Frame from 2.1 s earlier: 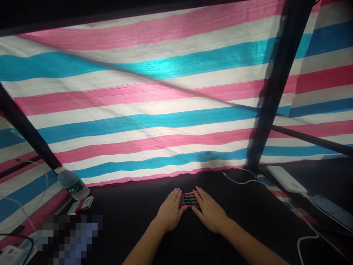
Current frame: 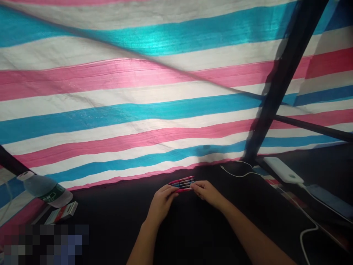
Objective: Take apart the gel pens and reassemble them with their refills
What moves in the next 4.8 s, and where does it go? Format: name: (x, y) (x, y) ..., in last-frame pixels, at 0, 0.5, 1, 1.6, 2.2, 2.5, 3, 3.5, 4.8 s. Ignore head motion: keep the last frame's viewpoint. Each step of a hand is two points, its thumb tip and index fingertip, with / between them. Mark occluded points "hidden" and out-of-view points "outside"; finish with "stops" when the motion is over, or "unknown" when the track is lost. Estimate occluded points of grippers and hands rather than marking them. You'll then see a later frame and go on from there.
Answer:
left hand: (178, 193)/(181, 191) (178, 192)/(181, 194) (179, 192)/(181, 196) (183, 197)/(185, 193) (186, 199)/(186, 200) (185, 198)/(184, 204) (185, 195)/(188, 203) (180, 185)/(179, 196) (176, 184)/(178, 188)
right hand: (191, 184)/(198, 194) (192, 186)/(195, 196) (193, 186)/(194, 193) (192, 189)/(190, 191) (191, 192)/(191, 192) (192, 192)/(191, 193) (193, 188)/(193, 187) (195, 183)/(194, 181) (188, 190)/(186, 189)

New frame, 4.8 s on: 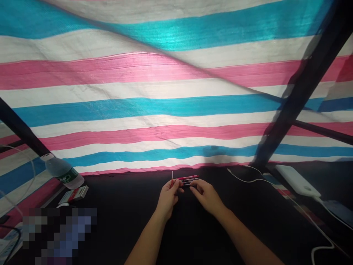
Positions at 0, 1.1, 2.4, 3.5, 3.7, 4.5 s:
red gel pen: (185, 185) (177, 187) (187, 186) (188, 184) (188, 185) (188, 188)
left hand: (181, 179)/(182, 183) (177, 179)/(178, 181) (187, 185)/(185, 184) (179, 181)/(179, 180) (183, 182)/(182, 183) (187, 185)/(187, 186)
right hand: (192, 187)/(190, 186) (184, 191)/(183, 191) (190, 186)/(190, 190) (198, 184)/(196, 183) (196, 184)/(196, 183) (192, 186)/(193, 187)

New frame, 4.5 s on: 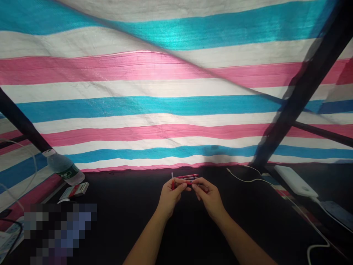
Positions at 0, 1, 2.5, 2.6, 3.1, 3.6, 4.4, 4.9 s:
red gel pen: (188, 186) (188, 186) (189, 188) (187, 188) (185, 186) (182, 186) (181, 185) (178, 184)
left hand: (187, 183)/(186, 184) (185, 181)/(183, 180) (185, 191)/(193, 184) (185, 190)/(192, 185) (185, 188)/(185, 182) (176, 179)/(176, 176) (174, 178)/(173, 174) (169, 175)/(166, 174)
right hand: (192, 184)/(192, 185) (205, 177)/(197, 180) (195, 186)/(193, 186) (190, 190)/(188, 192) (189, 190)/(188, 192) (186, 194)/(183, 192) stops

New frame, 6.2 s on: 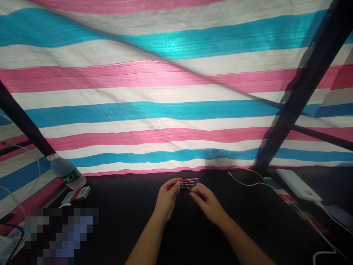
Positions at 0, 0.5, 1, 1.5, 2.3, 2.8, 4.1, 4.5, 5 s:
red gel pen: (186, 187) (183, 189) (185, 188) (185, 188) (184, 192) (185, 194) (192, 192) (191, 190) (188, 186)
left hand: (181, 182)/(181, 179) (176, 180)/(177, 177) (181, 182)/(183, 179) (182, 183)/(185, 180) (181, 189)/(184, 184) (178, 193)/(185, 188) (188, 196)/(192, 196) (188, 194)/(193, 194) (187, 187)/(187, 182)
right hand: (191, 193)/(191, 198) (192, 192)/(190, 196) (190, 196)/(188, 195) (190, 194)/(188, 195) (189, 197)/(187, 199) (189, 198)/(187, 200) (202, 185)/(196, 184) (201, 184)/(196, 183) (201, 182)/(193, 183)

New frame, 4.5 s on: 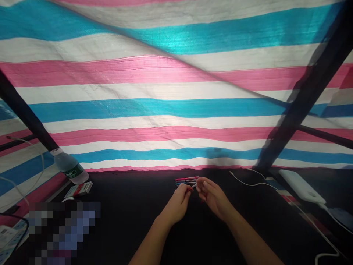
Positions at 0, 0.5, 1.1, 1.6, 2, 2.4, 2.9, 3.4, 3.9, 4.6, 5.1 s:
red gel pen: (193, 188) (190, 184) (190, 180) (193, 184) (192, 189) (192, 189) (192, 190) (192, 190) (192, 192) (193, 191) (195, 188)
left hand: (190, 192)/(194, 192) (189, 185)/(189, 180) (185, 182)/(186, 180) (185, 184)/(187, 182) (188, 190)/(189, 188) (189, 191)/(192, 189) (189, 191)/(192, 190) (190, 192)/(192, 190) (192, 194)/(193, 192) (191, 194)/(192, 191) (192, 194)/(192, 187)
right hand: (203, 183)/(198, 182) (203, 181)/(195, 181) (202, 182)/(199, 177) (201, 183)/(201, 182) (194, 191)/(193, 190) (194, 189)/(194, 191) (193, 191)/(193, 193) (195, 189)/(195, 192) (193, 191)/(195, 196) (195, 188)/(195, 194) (197, 184)/(197, 188)

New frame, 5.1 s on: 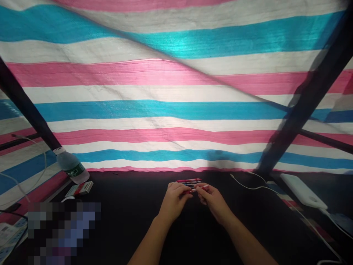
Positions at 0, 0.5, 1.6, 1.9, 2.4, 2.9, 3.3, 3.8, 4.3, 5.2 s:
red gel pen: (195, 190) (216, 188) (213, 191) (199, 200) (195, 223) stops
left hand: (193, 196)/(193, 189) (195, 205)/(197, 205) (195, 195)/(198, 191) (192, 206)/(193, 205) (188, 228)/(189, 223) (191, 230)/(192, 225) (182, 194)/(184, 195) (180, 193)/(185, 185) (182, 192)/(186, 189) (184, 188)/(184, 187)
right hand: (198, 186)/(197, 190) (233, 175)/(230, 186) (227, 177)/(228, 193) (217, 181)/(216, 185) (222, 176)/(221, 180) (212, 179)/(211, 183) (199, 189)/(196, 185) (198, 192)/(194, 186) (197, 187)/(197, 192) (200, 184)/(198, 186)

